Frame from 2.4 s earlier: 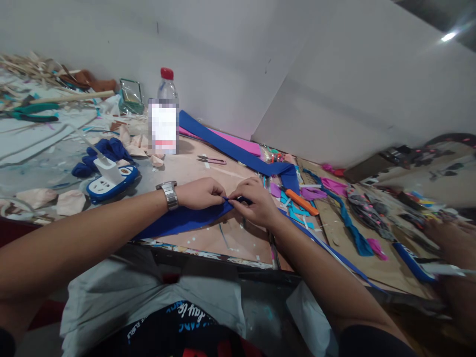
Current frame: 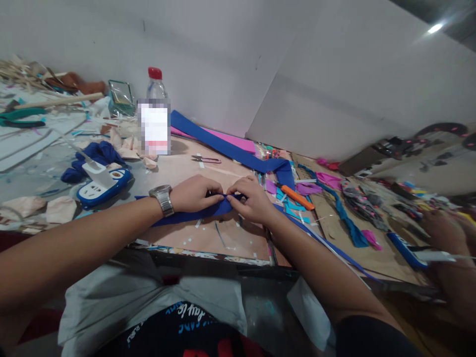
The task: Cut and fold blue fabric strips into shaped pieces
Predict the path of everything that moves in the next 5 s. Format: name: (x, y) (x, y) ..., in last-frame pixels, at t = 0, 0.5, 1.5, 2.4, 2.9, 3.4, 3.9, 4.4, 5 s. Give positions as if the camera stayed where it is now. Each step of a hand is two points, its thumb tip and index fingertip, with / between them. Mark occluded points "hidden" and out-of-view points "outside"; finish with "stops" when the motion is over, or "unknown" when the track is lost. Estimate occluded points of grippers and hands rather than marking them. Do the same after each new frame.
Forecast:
blue fabric strip: (220, 208) (219, 207) (215, 208) (213, 214) (211, 215) (211, 213) (210, 215) (212, 217) (216, 216)
left hand: (222, 198)/(219, 202) (222, 197)/(218, 203) (224, 199)/(218, 205) (220, 205)/(214, 212) (222, 203)/(211, 214) (224, 201)/(214, 212) stops
right hand: (228, 196)/(227, 198) (226, 196)/(226, 196) (225, 195)/(224, 195) (221, 200)/(221, 200) (221, 199)/(218, 201) (222, 200)/(218, 203) (221, 200)/(220, 203) (221, 202)/(221, 204) (224, 202)/(224, 205)

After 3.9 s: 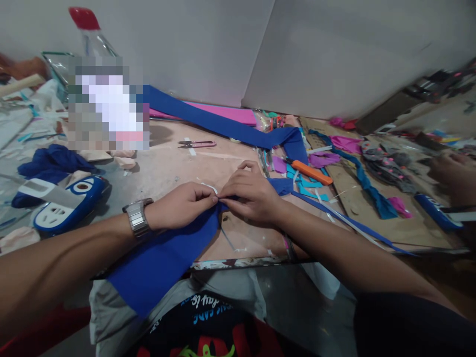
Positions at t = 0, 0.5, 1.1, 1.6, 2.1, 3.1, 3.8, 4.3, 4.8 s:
left hand: (221, 198)/(211, 212) (218, 204)/(212, 213) (218, 204)/(216, 209) (220, 206)/(213, 216) (221, 211)/(206, 219) (217, 205)/(211, 215) (217, 205)/(212, 210) (216, 209)/(215, 210) (217, 211)/(214, 215)

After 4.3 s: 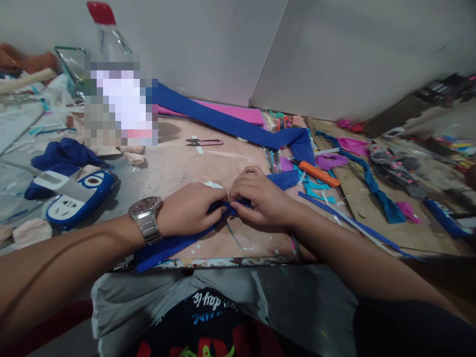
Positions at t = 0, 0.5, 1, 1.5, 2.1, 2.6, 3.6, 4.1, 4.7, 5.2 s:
left hand: (224, 207)/(223, 208) (226, 209)/(223, 213) (226, 207)/(218, 217) (218, 207)/(219, 216) (231, 199)/(223, 212) (228, 200)/(220, 212) (235, 203)/(223, 215) (231, 202)/(223, 213) (231, 205)/(227, 212) (232, 209)/(226, 217)

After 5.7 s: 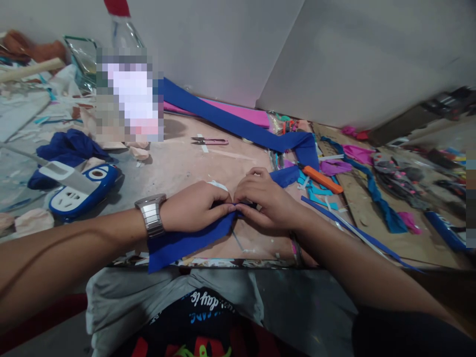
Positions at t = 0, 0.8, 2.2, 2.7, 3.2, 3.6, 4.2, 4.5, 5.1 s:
left hand: (237, 207)/(229, 216) (233, 210)/(227, 216) (227, 206)/(225, 215) (226, 207)/(225, 214) (220, 208)/(226, 214) (227, 202)/(223, 211) (231, 201)/(225, 212) (230, 203)/(227, 211) (228, 204)/(224, 210)

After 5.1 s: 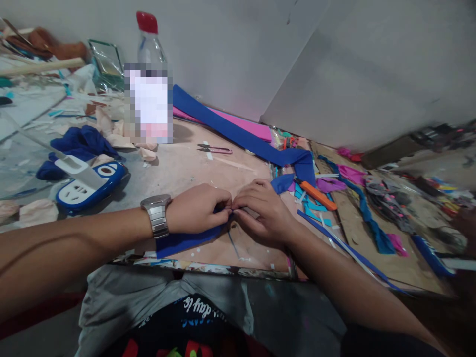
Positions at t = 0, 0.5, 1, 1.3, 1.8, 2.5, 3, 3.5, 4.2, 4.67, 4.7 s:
blue fabric strip: (219, 229) (220, 228) (225, 225) (227, 225) (229, 221) (229, 222) (229, 220) (231, 219) (230, 219) stops

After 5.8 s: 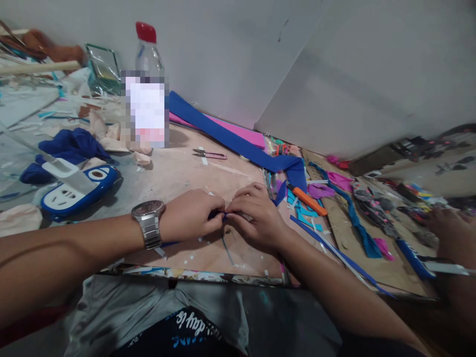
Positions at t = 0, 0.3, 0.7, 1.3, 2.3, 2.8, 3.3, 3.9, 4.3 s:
blue fabric strip: (224, 219) (225, 221) (224, 220) (224, 224) (227, 223) (226, 221) (224, 226) (221, 228) (219, 229)
left hand: (224, 216)/(216, 221) (224, 217)/(220, 221) (224, 218)/(218, 222) (226, 215)/(220, 220) (222, 220)/(220, 223) (212, 213)/(217, 218) (220, 216)/(223, 222) (226, 218)/(217, 228) (216, 220)/(220, 230)
right hand: (228, 214)/(226, 215) (229, 215)/(227, 216) (228, 216)/(226, 218) (229, 214)/(227, 215) (235, 214)/(235, 215) (238, 211)/(238, 212) (234, 215)/(234, 217) (230, 216)/(230, 217) (228, 217)/(224, 218)

